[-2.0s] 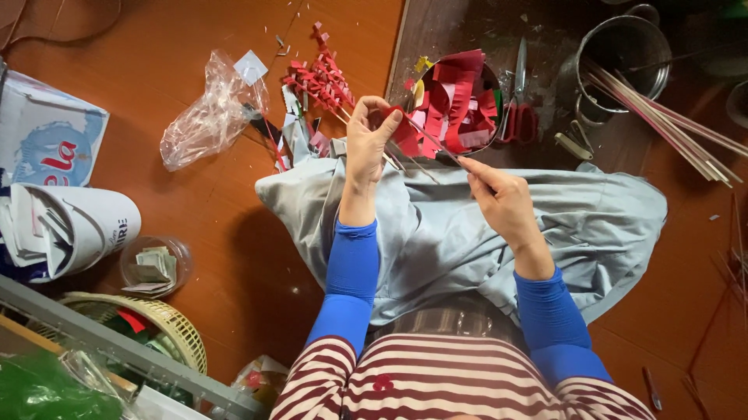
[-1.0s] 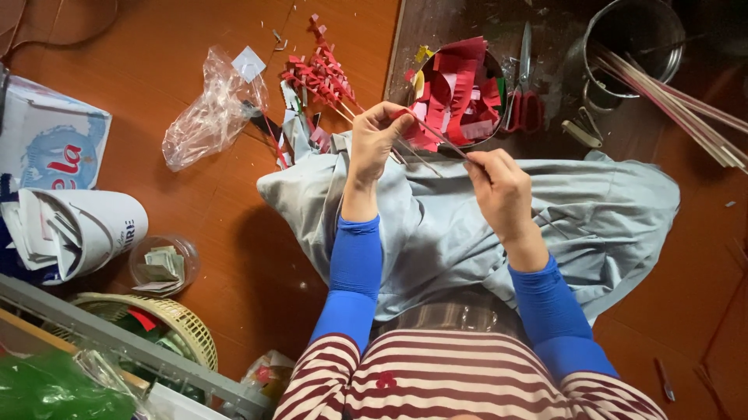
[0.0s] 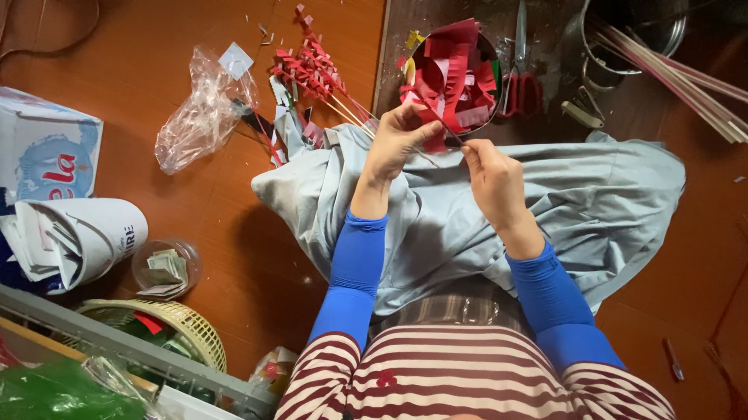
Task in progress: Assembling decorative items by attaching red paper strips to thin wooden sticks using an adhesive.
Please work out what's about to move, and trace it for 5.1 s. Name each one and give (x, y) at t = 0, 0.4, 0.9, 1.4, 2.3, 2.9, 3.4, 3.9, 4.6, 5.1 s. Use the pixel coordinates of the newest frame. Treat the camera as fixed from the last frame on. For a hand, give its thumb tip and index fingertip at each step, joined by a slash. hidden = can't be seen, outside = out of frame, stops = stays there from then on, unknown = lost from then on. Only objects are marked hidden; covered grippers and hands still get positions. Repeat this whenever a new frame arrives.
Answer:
thin red wooden stick: (453, 135) (456, 134) (457, 133) (453, 131) (427, 129) (425, 129) (424, 126) (414, 115) (416, 109) (413, 105)
red fringed paper strip: (427, 117) (429, 112) (427, 102) (420, 91) (388, 80) (391, 81) (389, 82) (376, 79) stops
thin red and pale wooden stick: hidden hidden hidden hidden hidden hidden hidden (605, 62) (499, 157) (513, 166)
left hand: (437, 126)/(434, 118) (443, 129)/(443, 120) (444, 127)/(443, 119) (447, 125)/(446, 120) (415, 115)/(413, 109) (412, 112)/(406, 109) (411, 109)/(408, 106) (403, 102)/(398, 99) (409, 100)/(409, 98) (406, 99)/(406, 96)
right hand: (464, 148)/(470, 145) (466, 145)/(470, 142) (465, 145)/(472, 143) (461, 144)/(465, 138) (519, 82)/(513, 81) (612, 44)/(611, 41) (616, 46)/(613, 41) (598, 60)/(594, 48) (469, 134)/(462, 120) (474, 136)/(469, 127)

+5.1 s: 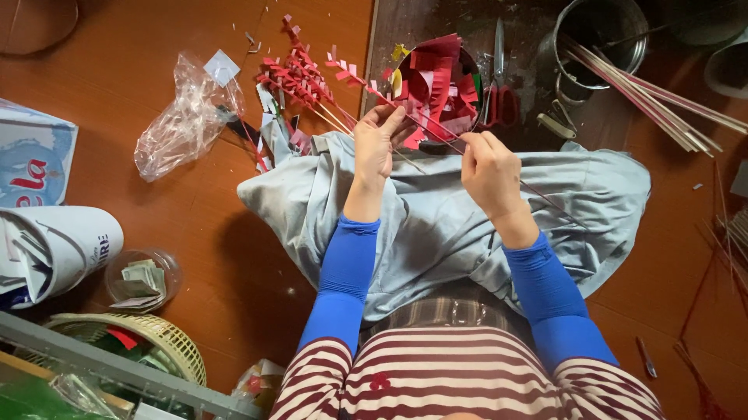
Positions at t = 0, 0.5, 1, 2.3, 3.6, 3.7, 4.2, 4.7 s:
thin red wooden stick: (407, 114) (406, 115) (406, 116) (360, 116) hidden hidden hidden hidden
red fringed paper strip: (367, 85) (369, 88) (366, 81) (311, 77) hidden hidden hidden hidden
thin red and pale wooden stick: (503, 174) (496, 170) (493, 175) (474, 181) (465, 193) (464, 192) (470, 190) (485, 187)
red fringed paper strip: (441, 85) (441, 85) (441, 85) (441, 85) (417, 129) (418, 131) (419, 149) (430, 139)
left hand: (400, 109)/(400, 107) (397, 106)/(396, 106) (402, 107)/(398, 103) (345, 96)/(312, 86) (404, 109)/(399, 89) (408, 114)/(408, 93) (418, 116)/(419, 118) (417, 121)/(432, 122)
right hand: (466, 145)/(461, 136) (451, 152)/(458, 141) (448, 154)/(454, 150) (422, 170)/(422, 159) (424, 187)/(421, 179) (425, 187)/(422, 181) (428, 188)/(426, 182) (431, 177)/(431, 169)

